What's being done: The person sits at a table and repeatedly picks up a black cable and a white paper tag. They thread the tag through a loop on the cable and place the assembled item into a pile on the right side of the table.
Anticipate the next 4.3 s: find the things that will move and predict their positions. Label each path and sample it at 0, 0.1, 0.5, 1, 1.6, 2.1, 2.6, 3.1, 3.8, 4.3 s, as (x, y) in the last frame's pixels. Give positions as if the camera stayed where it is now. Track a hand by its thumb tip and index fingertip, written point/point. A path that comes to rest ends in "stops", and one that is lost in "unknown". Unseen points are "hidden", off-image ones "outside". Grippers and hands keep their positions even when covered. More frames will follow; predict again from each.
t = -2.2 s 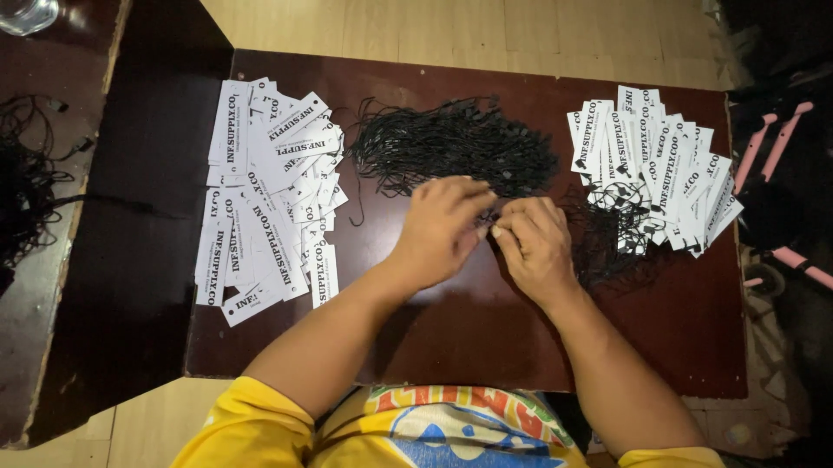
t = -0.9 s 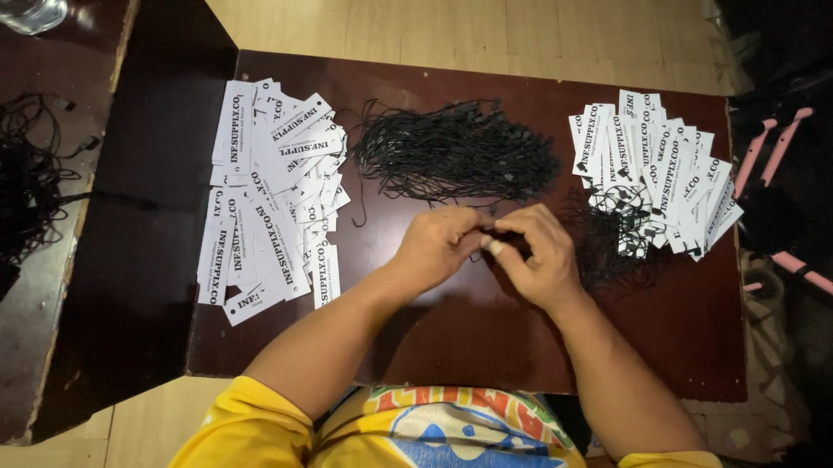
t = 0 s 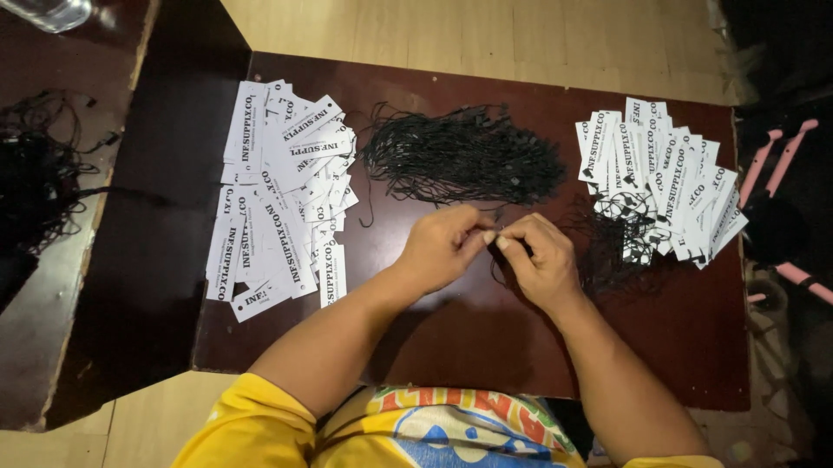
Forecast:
black cord with plastic fastener: (495, 243) (494, 245) (491, 238) (473, 232) (472, 241) (467, 232) (468, 231) (474, 232) (489, 231) (512, 236)
white printed paper tag: hidden hidden hidden hidden hidden hidden hidden (301, 156) (472, 217) (492, 242)
left hand: (492, 236)/(489, 227) (494, 239)/(489, 236) (491, 238)/(482, 239) (446, 199)/(440, 197) (482, 323)/(465, 322) (333, 205)/(295, 199) (284, 164)/(261, 155) (305, 166)/(293, 119) (460, 226)/(469, 211) (483, 241)/(483, 205)
right hand: (502, 236)/(501, 243) (499, 237)/(498, 242) (494, 241)/(495, 239) (490, 240)/(490, 246) (490, 247)/(489, 253) (484, 248)/(484, 251) (481, 248)/(481, 251) (487, 246)/(488, 249) (498, 239)/(494, 243) (510, 236)/(510, 243)

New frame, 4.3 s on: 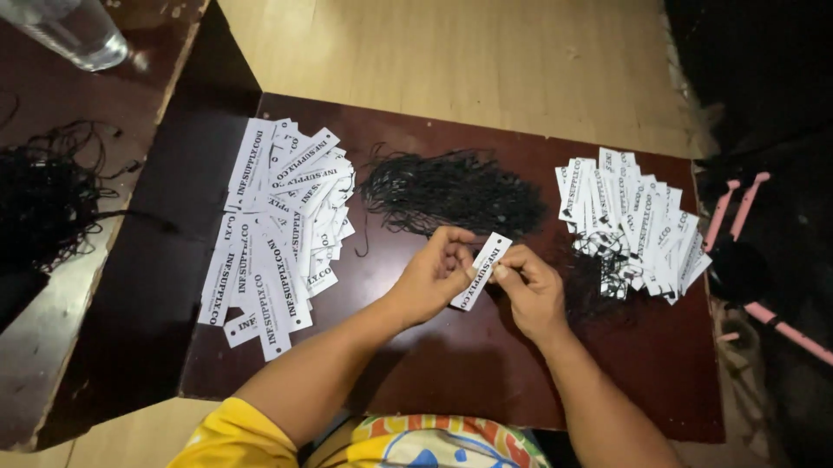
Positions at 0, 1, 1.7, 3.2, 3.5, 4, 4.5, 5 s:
black cord with plastic fastener: (498, 266) (491, 259) (482, 265) (465, 258) (461, 248) (480, 266) stops
white printed paper tag: (480, 272) (468, 295) (463, 299) (472, 249) (484, 230) (485, 232) (499, 224) (496, 225)
left hand: (472, 270)/(472, 237) (480, 270)/(493, 256) (477, 272)/(481, 271) (439, 232)/(435, 235) (424, 219)/(420, 222) (469, 267)/(465, 263) (462, 250)/(456, 255) (466, 250)/(458, 250)
right hand: (497, 266)/(497, 273) (497, 263)/(495, 271) (484, 275)/(487, 284) (497, 270)/(504, 274) (505, 263)/(511, 264) (504, 259)/(508, 243) (508, 255)/(511, 250) (508, 255)/(511, 251)

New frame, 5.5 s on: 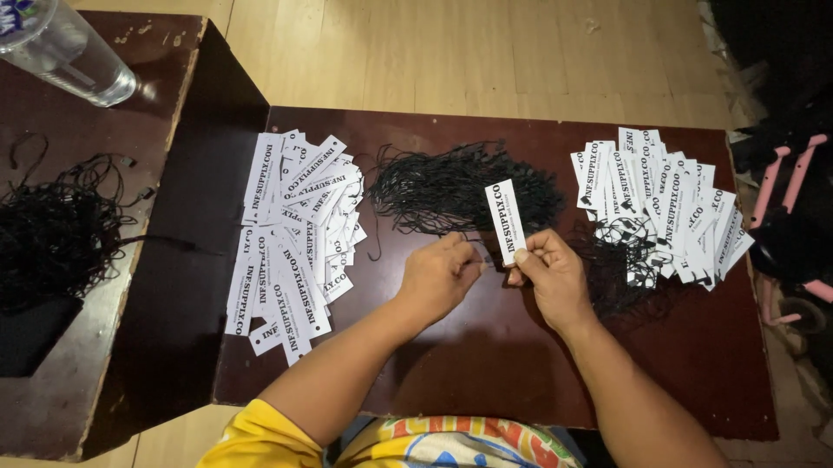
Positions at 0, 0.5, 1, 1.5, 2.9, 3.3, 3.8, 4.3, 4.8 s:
black cord with plastic fastener: (493, 265) (497, 257) (564, 256) (599, 259) hidden hidden hidden hidden hidden
white printed paper tag: (505, 222) (535, 211) (572, 197) (622, 196) (601, 179) stops
left hand: (480, 266)/(474, 265) (475, 258)/(471, 256) (507, 344)/(530, 320) (497, 281)/(502, 259) (476, 261)/(475, 259) (460, 251)/(460, 254) (463, 253)/(464, 257) (470, 258)/(460, 261) (469, 251)/(465, 241)
right hand: (519, 252)/(521, 249) (529, 246)/(536, 243) (571, 234)/(573, 231) (623, 236)/(640, 220) (512, 250)/(502, 238) (508, 254)/(504, 242) (496, 257)/(495, 253) (495, 259)/(495, 259) (505, 248)/(501, 246)

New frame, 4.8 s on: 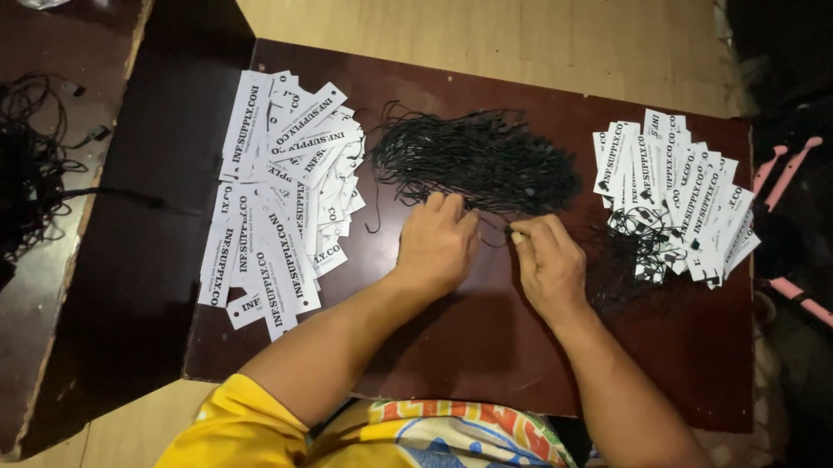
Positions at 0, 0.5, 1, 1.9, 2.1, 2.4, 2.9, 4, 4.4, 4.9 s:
black cord with plastic fastener: (495, 229) (504, 244) (506, 237) (504, 232) (502, 237) (499, 238) (507, 235) (510, 242) (505, 231) (514, 235)
left hand: (478, 231)/(474, 220) (506, 251)/(494, 247) (496, 238)/(485, 238) (485, 223)/(483, 225) (490, 232)/(482, 234) (507, 246)/(492, 249) (501, 237)/(489, 238) (510, 245)/(503, 245) (475, 203)/(478, 202) (496, 232)/(502, 216)
right hand: (518, 231)/(514, 229) (512, 242)/(510, 243) (526, 234)/(513, 230) (530, 230)/(522, 229) (512, 242)/(513, 235) (500, 252)/(501, 226) (524, 238)/(516, 251) (506, 251)/(505, 267) (555, 233)/(543, 244) (530, 243)/(529, 227)

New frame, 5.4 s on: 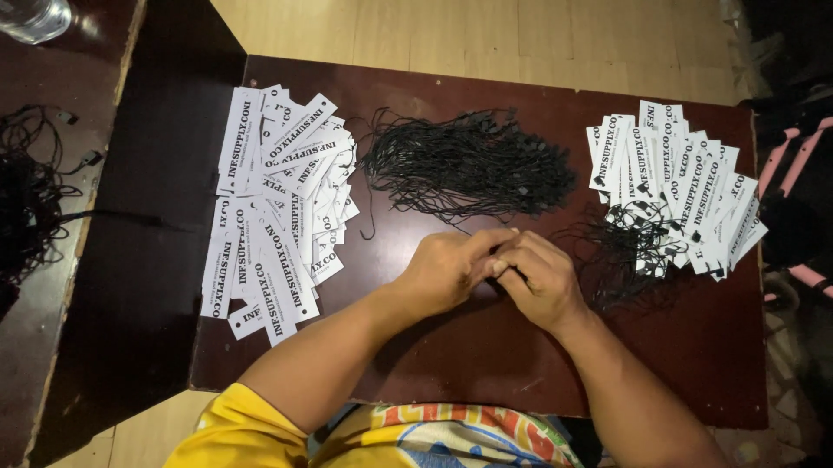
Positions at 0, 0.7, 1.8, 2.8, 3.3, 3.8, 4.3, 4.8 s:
black cord with plastic fastener: (495, 256) (495, 251) (496, 240) (494, 248) (482, 240) (465, 250) (469, 254) (472, 250)
left hand: (499, 254)/(513, 232) (495, 253)/(485, 256) (480, 231)/(471, 232) (492, 254)/(485, 251) (437, 196)/(431, 193) (322, 173)/(304, 169) (316, 178)/(278, 148) (286, 201)/(280, 152)
right hand: (492, 259)/(494, 267) (492, 256)/(499, 258) (562, 240)/(564, 228) (493, 251)/(497, 256) (515, 240)/(513, 249) (477, 270)/(480, 276) (486, 269)/(488, 273) (485, 268)/(487, 273)

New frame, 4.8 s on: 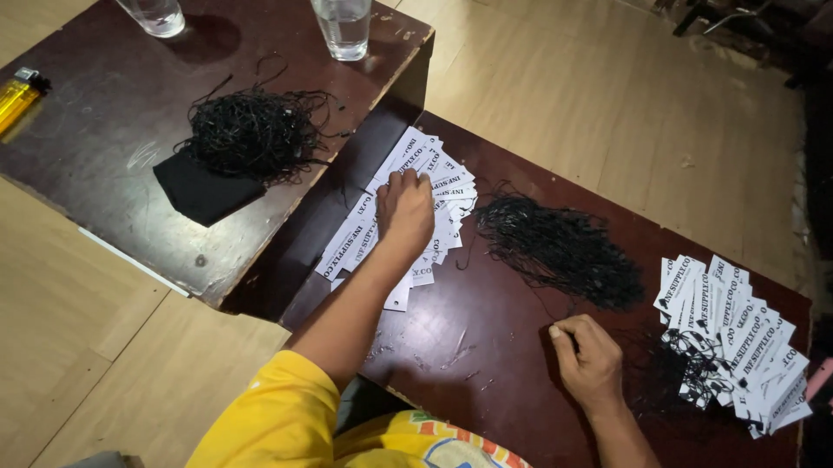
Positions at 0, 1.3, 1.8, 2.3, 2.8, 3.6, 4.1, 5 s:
black cord with plastic fastener: (549, 308) (549, 311) (556, 318) (569, 323) (569, 321) (581, 325) (574, 323) (569, 325)
white printed paper tag: hidden (529, 183) (554, 284) (555, 324) (550, 325) (553, 333) (543, 350) (543, 350)
left hand: (410, 214)/(423, 179) (523, 205)/(517, 194) (546, 298)/(560, 274) (561, 319)/(566, 314) (562, 318)/(581, 305) (566, 333)/(578, 313) (563, 321)/(563, 323) (565, 313)/(561, 322)
right hand: (557, 327)/(555, 332) (558, 324)/(557, 331) (563, 322)/(561, 326) (575, 320)/(573, 326) (579, 317)/(577, 321) (590, 313)/(585, 323) (576, 322)/(572, 330) (570, 326)/(572, 309)

